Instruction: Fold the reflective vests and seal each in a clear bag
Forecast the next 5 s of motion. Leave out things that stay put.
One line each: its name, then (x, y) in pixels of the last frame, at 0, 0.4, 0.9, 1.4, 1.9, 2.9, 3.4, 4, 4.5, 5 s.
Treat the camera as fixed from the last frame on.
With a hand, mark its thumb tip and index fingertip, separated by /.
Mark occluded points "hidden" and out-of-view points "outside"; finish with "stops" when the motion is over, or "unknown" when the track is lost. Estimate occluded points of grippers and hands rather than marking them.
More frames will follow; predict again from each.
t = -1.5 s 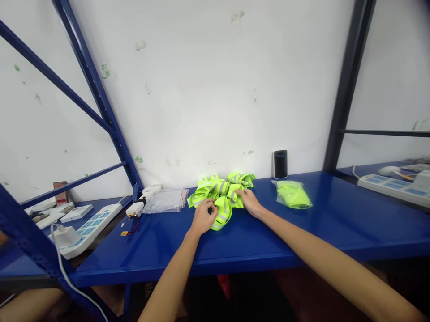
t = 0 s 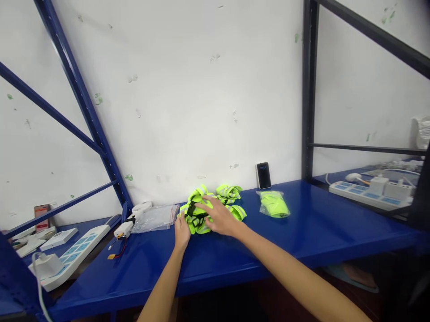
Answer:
neon reflective vest with black buckle: (210, 216) (207, 220) (205, 224) (208, 223) (209, 225) (197, 227) (204, 235) (201, 234) (202, 236) (209, 233)
left hand: (184, 211)/(189, 210) (184, 210)/(193, 212) (185, 210)/(191, 212) (180, 214)/(184, 206) (193, 226)/(188, 211) (172, 188)/(170, 182) unknown
right hand: (209, 216)/(198, 204) (208, 222)/(204, 206) (211, 219)/(207, 215) (220, 209)/(217, 207) (220, 207)/(215, 212) (190, 205)/(189, 199) (182, 187)/(181, 183) (188, 191)/(191, 184) (190, 192)/(191, 193) (200, 193)/(197, 197)

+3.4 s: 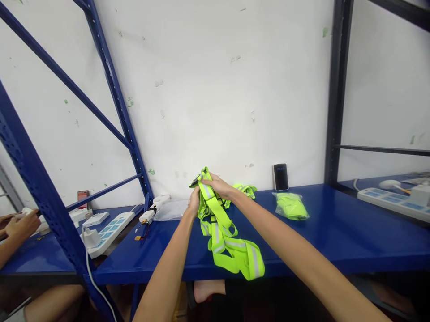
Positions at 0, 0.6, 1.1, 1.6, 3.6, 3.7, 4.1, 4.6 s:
neon reflective vest with black buckle: (220, 225) (217, 225) (218, 227) (224, 226) (222, 241) (225, 243) (227, 239) (228, 236)
right hand: (201, 180)/(199, 177) (206, 185)/(208, 179) (208, 186)/(208, 187) (216, 188)/(213, 191) (218, 210)/(212, 205) unknown

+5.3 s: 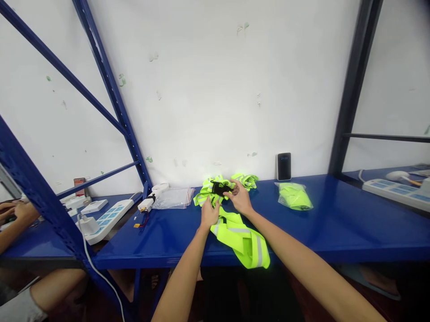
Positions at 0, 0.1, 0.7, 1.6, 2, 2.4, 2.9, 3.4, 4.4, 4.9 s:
neon reflective vest with black buckle: (232, 225) (234, 228) (225, 233) (227, 232) (228, 227) (227, 225) (230, 220) (229, 212) (226, 206) (225, 203)
left hand: (219, 200)/(217, 197) (221, 200)/(220, 198) (218, 198)/(220, 198) (219, 203)/(215, 193) (210, 194)/(217, 194) (210, 194)/(217, 196) (217, 200)/(216, 195) (218, 205)/(210, 190) (217, 202)/(208, 189) (222, 206)/(212, 191)
right hand: (225, 192)/(230, 180) (226, 191)/(232, 179) (225, 199)/(220, 197) (221, 205)/(218, 200) (224, 199)/(222, 192) (224, 203)/(222, 198) (226, 195)/(222, 188) (224, 202)/(223, 189) (226, 195)/(225, 191) (224, 197)/(224, 192)

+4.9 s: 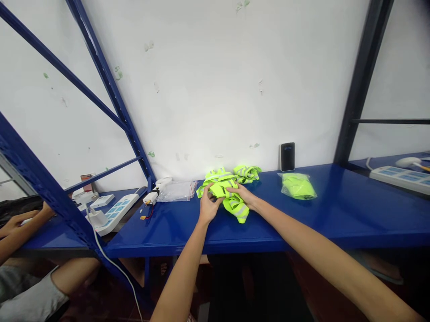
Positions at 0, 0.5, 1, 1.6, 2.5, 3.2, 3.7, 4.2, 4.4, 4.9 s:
neon reflective vest with black buckle: (227, 195) (225, 196) (221, 193) (226, 194) (230, 186) stops
clear zip bag: (177, 190) (177, 190) (177, 190) (177, 190) (177, 190) (181, 183) (212, 182) (198, 189) (201, 186) (197, 194)
left hand: (225, 197)/(214, 184) (208, 186)/(219, 186) (219, 193)/(215, 183) (225, 198)/(227, 195) (200, 195)/(198, 182) (192, 193)/(192, 189) (212, 200)/(213, 193) (214, 192)/(213, 194) (214, 194)/(214, 197) (215, 195)/(217, 196)
right hand: (227, 189)/(226, 184) (227, 195)/(229, 182) (227, 197)/(223, 182) (230, 181)/(220, 189) (229, 186)/(233, 179) (230, 184)/(233, 176) (231, 181)/(228, 180) (230, 183)/(233, 175) (234, 179)/(233, 176) (230, 183)/(233, 175)

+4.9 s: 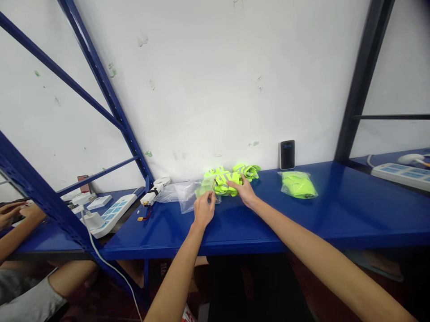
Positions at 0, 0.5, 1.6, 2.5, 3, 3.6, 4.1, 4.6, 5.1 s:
neon reflective vest with black buckle: (227, 184) (227, 186) (222, 196) (220, 195) (224, 191) (222, 193) stops
clear zip bag: (195, 195) (198, 196) (196, 205) (196, 206) (198, 204) (197, 206) (198, 206) (200, 205) (206, 202)
left hand: (214, 195)/(216, 196) (224, 202)/(220, 190) (225, 205)/(215, 188) (225, 203)/(215, 187) (224, 206)/(217, 185) (225, 206)/(215, 185) (228, 209)/(218, 187) (224, 207)/(218, 186) (228, 210)/(215, 186)
right hand: (228, 183)/(231, 174) (229, 182)/(231, 177) (221, 195)/(220, 190) (217, 196)/(219, 189) (222, 194)/(225, 177) (221, 199)/(222, 187) (222, 202)/(223, 191) (218, 204)/(219, 190) (227, 198)/(220, 189)

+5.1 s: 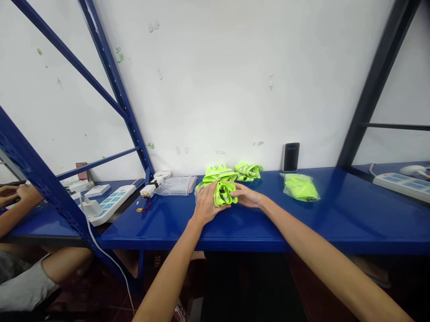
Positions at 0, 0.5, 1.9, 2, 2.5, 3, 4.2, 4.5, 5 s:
neon reflective vest with black buckle: (222, 192) (221, 200) (214, 199) stops
left hand: (230, 207)/(218, 182) (236, 213)/(232, 189) (228, 202)/(230, 185) (226, 196)/(228, 185) (222, 186)/(223, 188) (224, 185)/(223, 188) stops
right hand: (230, 195)/(222, 185) (225, 205)/(220, 193) (229, 198)/(229, 197) (232, 196)/(231, 197) (234, 203)/(231, 197) (231, 194)/(225, 191) (227, 194)/(225, 195) (227, 193)/(227, 196) (227, 191)/(226, 191)

